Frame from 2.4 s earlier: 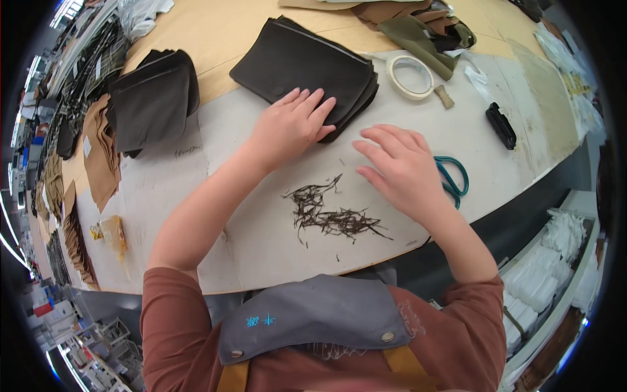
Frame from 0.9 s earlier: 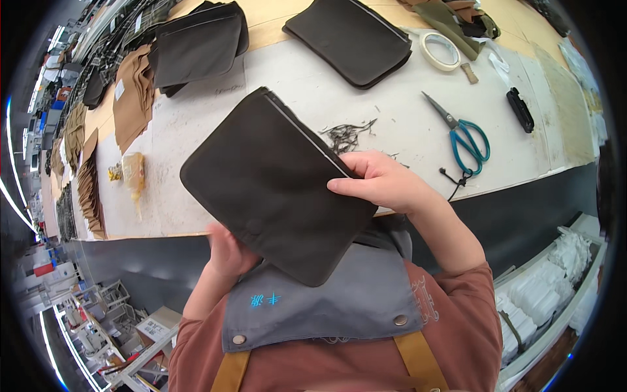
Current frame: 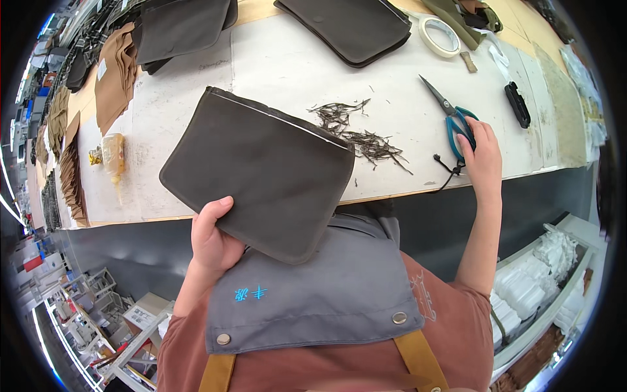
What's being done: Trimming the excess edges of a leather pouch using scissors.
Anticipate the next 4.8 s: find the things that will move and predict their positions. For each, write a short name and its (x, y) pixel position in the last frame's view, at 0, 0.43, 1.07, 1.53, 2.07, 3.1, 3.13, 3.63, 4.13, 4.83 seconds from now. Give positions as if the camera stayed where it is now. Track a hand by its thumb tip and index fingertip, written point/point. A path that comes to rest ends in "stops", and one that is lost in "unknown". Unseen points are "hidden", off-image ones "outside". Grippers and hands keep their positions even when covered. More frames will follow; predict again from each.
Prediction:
dark leather pouch: (259, 172) (273, 184) (274, 177) (273, 182) (272, 186) (270, 178) (270, 179) (271, 178) (266, 173) (266, 170)
teal-handled scissors: (455, 120) (479, 126) (407, 146) (413, 190) (411, 203) (415, 193) (414, 193) (408, 194) stops
left hand: (221, 200)/(243, 177) (226, 205)/(251, 187) (256, 220)/(255, 188) unknown
right hand: (466, 137)/(470, 120) (460, 133)/(472, 128) (374, 174)/(391, 163) (400, 238)/(414, 194) (404, 250)/(420, 208) (405, 241)/(427, 199) (402, 240)/(426, 197) (396, 242)/(425, 199) stops

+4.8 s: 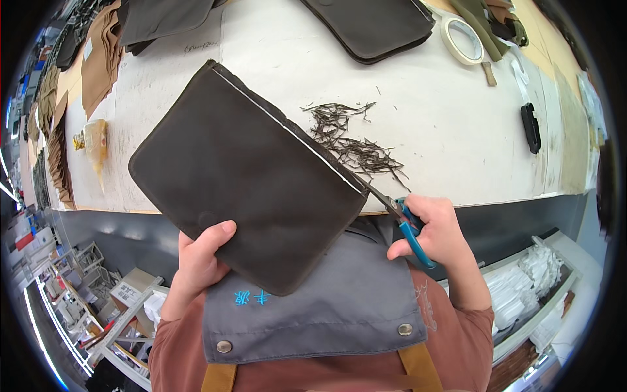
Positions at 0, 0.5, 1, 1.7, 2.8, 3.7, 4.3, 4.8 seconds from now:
dark leather pouch: (247, 178) (248, 176) (248, 174) (251, 171) (256, 172) (258, 172) (264, 175) (263, 173)
teal-handled scissors: (400, 216) (392, 207) (392, 207) (394, 203) (390, 197) (391, 193) stops
left hand: (227, 226)/(231, 193) (230, 230)/(234, 195) (231, 229)/(236, 193) (237, 225)/(240, 191) (246, 222)/(255, 189) (249, 223)/(262, 196) (256, 224)/(268, 201) unknown
right hand: (382, 260)/(418, 223) (372, 253)/(411, 212) (373, 253)/(413, 218) (373, 247)/(413, 211) (367, 237)/(411, 206) (368, 236)/(412, 201) (362, 227)/(405, 197) (360, 227)/(406, 202)

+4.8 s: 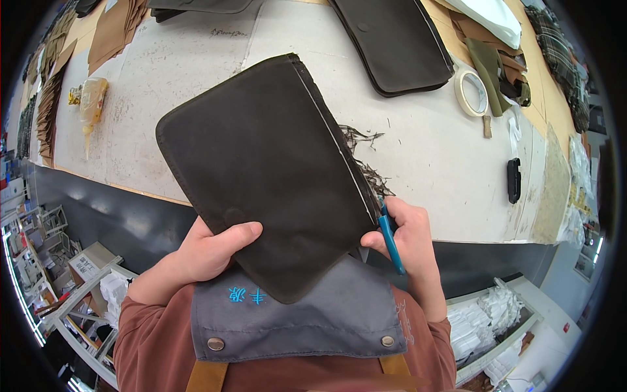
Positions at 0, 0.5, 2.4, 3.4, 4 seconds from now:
teal-handled scissors: (382, 216) (382, 214) (382, 193) (380, 189) (377, 181)
right hand: (353, 245)/(394, 229) (353, 244)/(394, 227) (351, 226)/(391, 202) (349, 219)/(392, 208) (344, 214)/(388, 197)

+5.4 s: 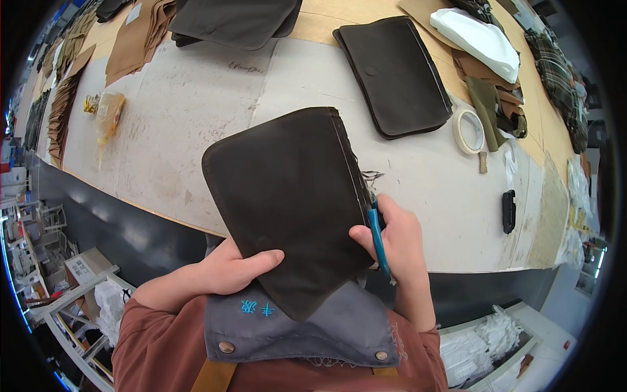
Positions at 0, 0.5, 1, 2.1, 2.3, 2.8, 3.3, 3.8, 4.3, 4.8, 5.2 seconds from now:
dark leather pouch: (290, 208) (292, 207) (294, 205) (296, 203) (296, 203) (267, 201) (236, 199) (181, 193) (168, 188) (207, 201) (210, 225)
teal-handled scissors: (371, 206) (372, 198) (372, 197) (369, 183) (374, 182) (369, 178) (407, 194) (448, 210) (451, 207) (383, 199) (343, 186)
right hand: (342, 232)/(382, 226) (341, 221)/(382, 219) (342, 221)/(380, 222) (338, 206)/(381, 209) (341, 207)/(385, 208) (335, 205)/(382, 206) (376, 201)/(405, 213) (436, 207)/(434, 226) (440, 204)/(438, 227) (332, 219)/(357, 205) (302, 215)/(320, 206)

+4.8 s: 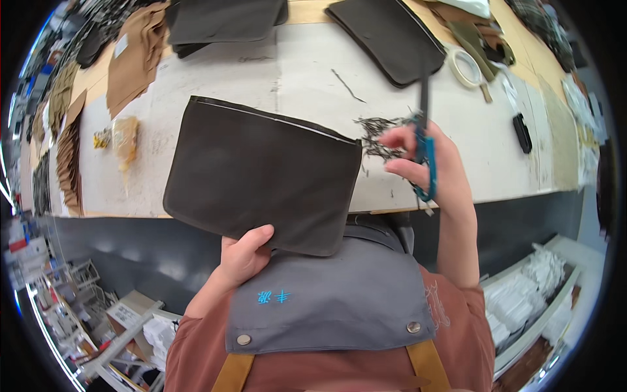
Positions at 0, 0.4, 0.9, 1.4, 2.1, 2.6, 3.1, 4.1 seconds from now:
dark leather pouch: (265, 176) (277, 190) (273, 200) (276, 198) (277, 195) (278, 193) (268, 180) (236, 8)
teal-handled scissors: (423, 132) (397, 128) (407, 200) (405, 197) (405, 193) (401, 196) (416, 180) (493, 157)
pile of thin leather trimmings: (382, 139) (382, 139) (382, 139) (382, 139) (382, 139) (382, 139) (382, 139) (412, 154)
left hand: (265, 233)/(263, 193) (262, 247)/(265, 210) (255, 256)/(257, 219) (256, 257)/(262, 216) (259, 248)/(264, 212) (265, 248)/(269, 212) (258, 230)/(261, 194) (379, 146)/(396, 106)
right hand: (387, 162)/(403, 145) (363, 161)/(374, 152) (398, 243)/(416, 213) (392, 248)/(425, 211) (392, 246)/(427, 211) (391, 245)/(426, 213) (402, 225)/(433, 204) (479, 162)/(473, 174)

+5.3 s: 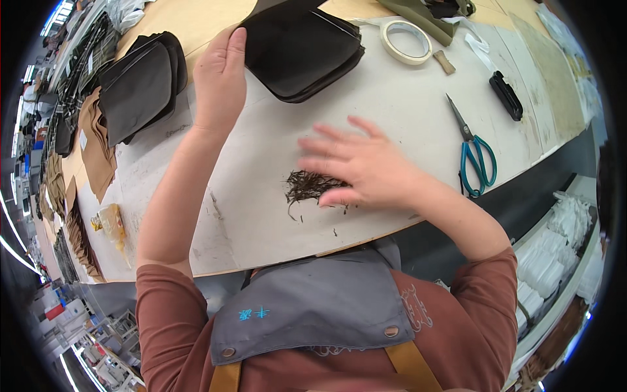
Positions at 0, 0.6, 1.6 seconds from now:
dark leather pouch: (279, 15) (266, 28) (179, 64)
pile of thin leather trimmings: (315, 186) (315, 186) (337, 190)
left hand: (243, 33)/(250, 32) (277, 81)/(286, 60) (338, 191)/(363, 155)
right hand: (327, 195)/(314, 143) (316, 18)/(327, 15) outside

